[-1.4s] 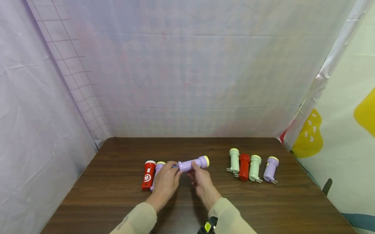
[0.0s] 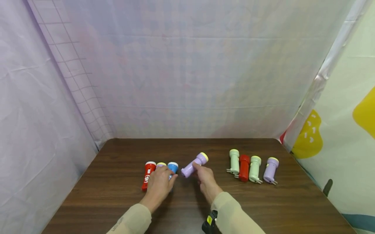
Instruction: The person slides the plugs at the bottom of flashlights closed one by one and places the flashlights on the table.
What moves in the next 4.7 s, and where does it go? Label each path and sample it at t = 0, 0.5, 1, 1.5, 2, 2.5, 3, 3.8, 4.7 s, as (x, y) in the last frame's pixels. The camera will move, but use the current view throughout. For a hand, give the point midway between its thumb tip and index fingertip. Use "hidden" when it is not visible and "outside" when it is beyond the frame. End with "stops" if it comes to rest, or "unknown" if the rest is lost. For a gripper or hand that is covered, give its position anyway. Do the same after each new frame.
purple flashlight with yellow rim: (195, 165) (189, 172) (184, 175) (180, 176) stops
left hand: (174, 174) (167, 173) (164, 173) (163, 174) (164, 175) (165, 177) stops
right hand: (190, 164) (188, 172) (184, 175) (183, 175) (184, 175) (184, 175) (182, 177) (195, 168) (271, 159)

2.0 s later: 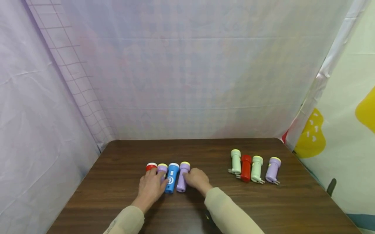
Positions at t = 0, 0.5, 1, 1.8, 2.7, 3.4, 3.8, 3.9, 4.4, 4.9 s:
left hand: (165, 176) (167, 178) (168, 178) (168, 179) (169, 180) (172, 180) (172, 181) unknown
right hand: (185, 175) (186, 176) (183, 177) (196, 168) (273, 158) (284, 169) (278, 169) (275, 168) (269, 168) (271, 169)

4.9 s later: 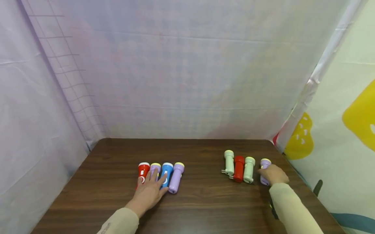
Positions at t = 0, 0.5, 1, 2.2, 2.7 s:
purple flashlight with yellow rim: (265, 172) (266, 172) (267, 172) (243, 154) hidden
right hand: (262, 170) (263, 171) (266, 172) (241, 154) unknown

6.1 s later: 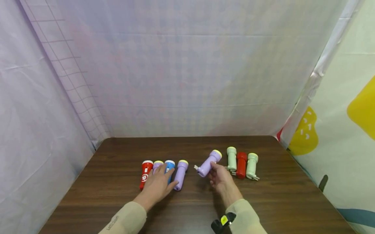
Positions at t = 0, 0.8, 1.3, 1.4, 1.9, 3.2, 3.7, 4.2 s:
purple flashlight with yellow rim: (209, 164) (204, 163) (199, 163) stops
left hand: (174, 175) (183, 172) (185, 170) (185, 170) (184, 168) stops
right hand: (207, 162) (202, 163) (198, 163) (197, 164) (195, 161) stops

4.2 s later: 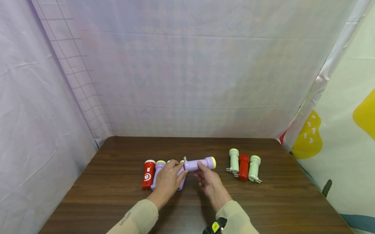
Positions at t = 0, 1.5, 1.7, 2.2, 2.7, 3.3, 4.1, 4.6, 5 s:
purple flashlight with yellow rim: (200, 164) (199, 164) (199, 164) (199, 165) (198, 165) (200, 166) (200, 172) (195, 175) (193, 176)
left hand: (185, 167) (184, 170) (183, 170) (183, 174) (183, 176) (177, 175) (171, 175) (168, 174) (167, 174)
right hand: (196, 164) (196, 163) (195, 164) (195, 164) (194, 165) (196, 165) (197, 172) (194, 175) (192, 176)

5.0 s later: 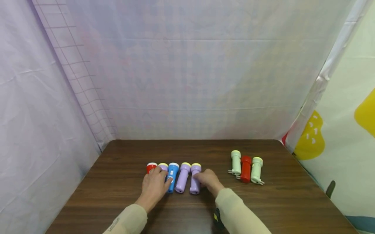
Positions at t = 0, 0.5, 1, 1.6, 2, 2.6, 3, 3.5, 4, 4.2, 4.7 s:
left hand: (168, 176) (169, 176) (172, 177) (174, 180) (175, 182) (171, 180) stops
right hand: (194, 178) (194, 178) (194, 175) (194, 176) (195, 177) (229, 168) (252, 168) (259, 170) (254, 167) stops

